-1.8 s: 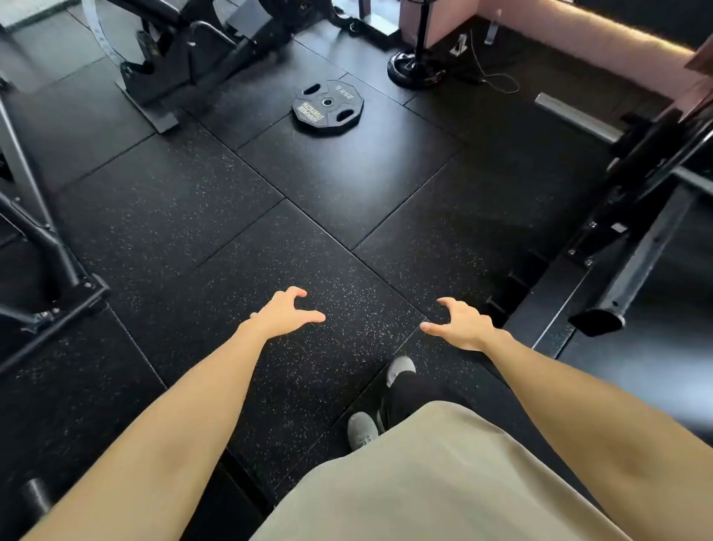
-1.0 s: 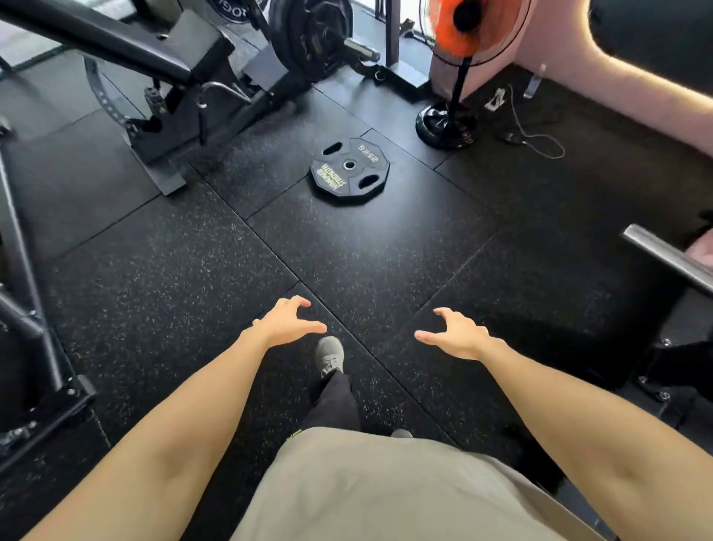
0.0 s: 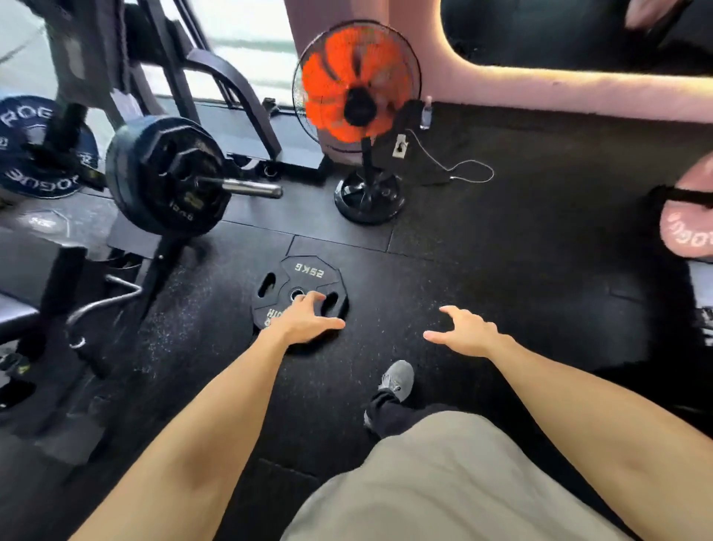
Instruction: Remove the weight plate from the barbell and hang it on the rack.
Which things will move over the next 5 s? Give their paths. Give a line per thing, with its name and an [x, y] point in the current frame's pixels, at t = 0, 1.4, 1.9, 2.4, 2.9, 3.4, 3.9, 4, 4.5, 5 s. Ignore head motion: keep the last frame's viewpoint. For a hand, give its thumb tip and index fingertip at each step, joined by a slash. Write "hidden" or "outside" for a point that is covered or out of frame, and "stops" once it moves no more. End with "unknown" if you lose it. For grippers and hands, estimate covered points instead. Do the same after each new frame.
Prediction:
left hand: [343, 321]/[325, 300] [520, 200]/[543, 203] [693, 170]/outside outside outside outside outside outside outside outside
right hand: [423, 333]/[440, 308] [523, 274]/[549, 316] [673, 274]/outside outside outside outside outside outside outside outside

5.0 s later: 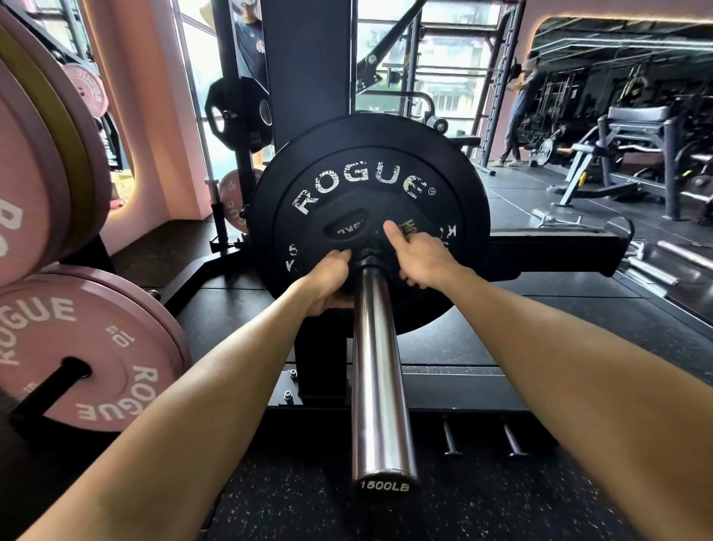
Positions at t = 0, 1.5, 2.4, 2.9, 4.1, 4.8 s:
black barbell collar clamp: [371, 260] [373, 261] [393, 423] outside [537, 211] [528, 222]
left hand: [348, 249]/[363, 259] [358, 247]/[352, 260] [373, 392]/[370, 399] outside [532, 224]/[515, 196] [530, 239]/[497, 194]
right hand: [385, 221]/[397, 259] [406, 251]/[400, 281] [455, 391]/[445, 457] outside [566, 210]/[561, 211] [550, 222]/[559, 218]

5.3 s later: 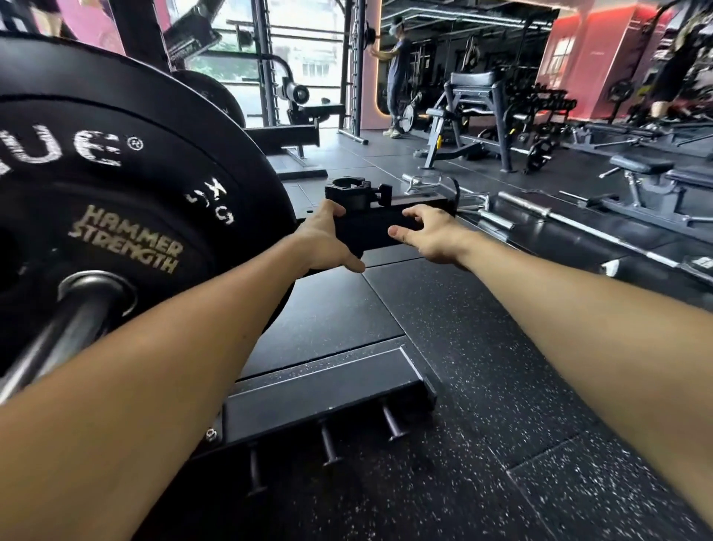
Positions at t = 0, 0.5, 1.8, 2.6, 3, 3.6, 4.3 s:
black 5 kg Hammer Strength plate: [95, 284] [95, 284] [104, 283] [106, 303] [40, 425] outside hidden
left hand: [364, 268]/[343, 214] [260, 397]/[226, 286] outside outside outside unknown
right hand: [389, 232]/[404, 214] [392, 343]/[407, 277] [176, 304]/[222, 253] [184, 285]/[195, 257] [161, 398]/[160, 350] outside unknown

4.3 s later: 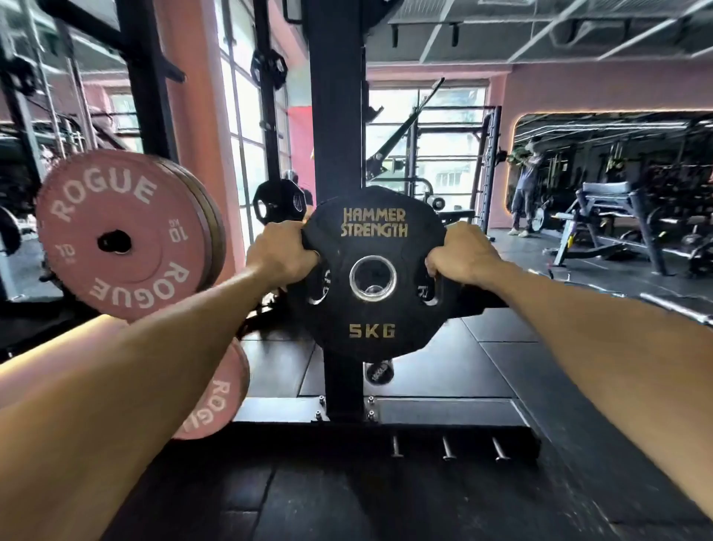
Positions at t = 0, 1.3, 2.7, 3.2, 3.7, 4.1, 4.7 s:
black 5 kg Hammer Strength plate: [373, 277] outside outside outside outside outside outside
left hand: [311, 253]/[309, 256] outside outside outside outside outside outside
right hand: [432, 274]/[442, 269] outside outside outside outside outside outside

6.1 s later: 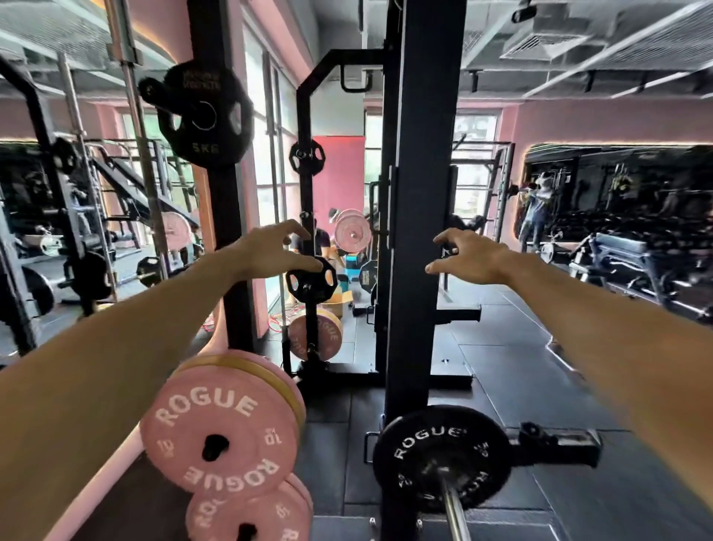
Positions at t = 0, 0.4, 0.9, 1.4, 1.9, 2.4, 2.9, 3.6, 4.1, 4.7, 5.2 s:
black 2.5 kg Hammer Strength plate: [443, 472] [443, 472] [443, 472] [443, 472] [443, 472] [445, 472] [443, 466] [454, 511] outside outside [493, 493]
left hand: [329, 263]/[317, 237] [422, 267]/[408, 248] [454, 356]/[440, 334] [437, 472]/[426, 451] [421, 502]/[413, 478] [423, 487]/[413, 459] [422, 472]/[412, 458] [427, 521]/[426, 504] outside outside [449, 481]/[454, 480]
right hand: [428, 265]/[437, 239] [500, 270]/[501, 251] [539, 361]/[537, 339] [521, 468]/[521, 442] [483, 490]/[486, 467] [459, 461]/[465, 448] [463, 466]/[475, 451] [487, 520]/[484, 512] outside outside [535, 493]/[544, 494]

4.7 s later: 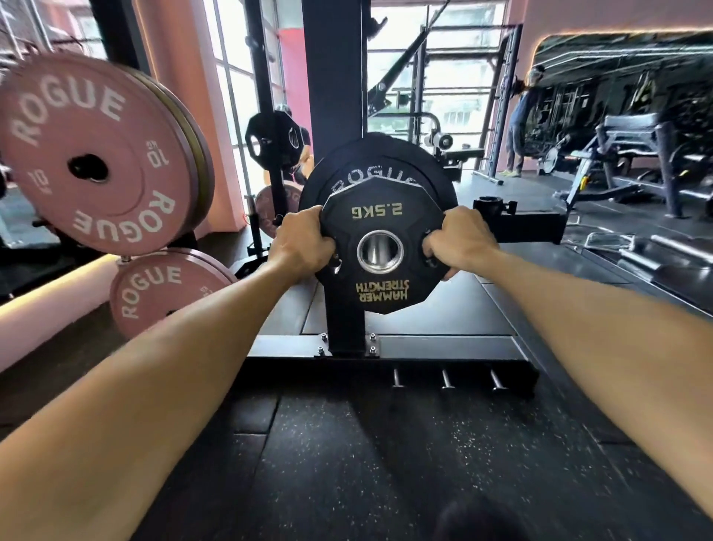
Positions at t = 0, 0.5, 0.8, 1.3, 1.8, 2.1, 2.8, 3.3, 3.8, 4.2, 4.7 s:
black 2.5 kg Hammer Strength plate: [380, 249] [369, 45] outside outside outside outside outside outside outside outside outside
left hand: [324, 239]/[328, 231] [301, 19]/[305, 10] outside outside outside outside outside outside outside outside outside
right hand: [434, 250]/[439, 253] [424, 34]/[437, 38] outside outside outside outside outside outside outside outside outside

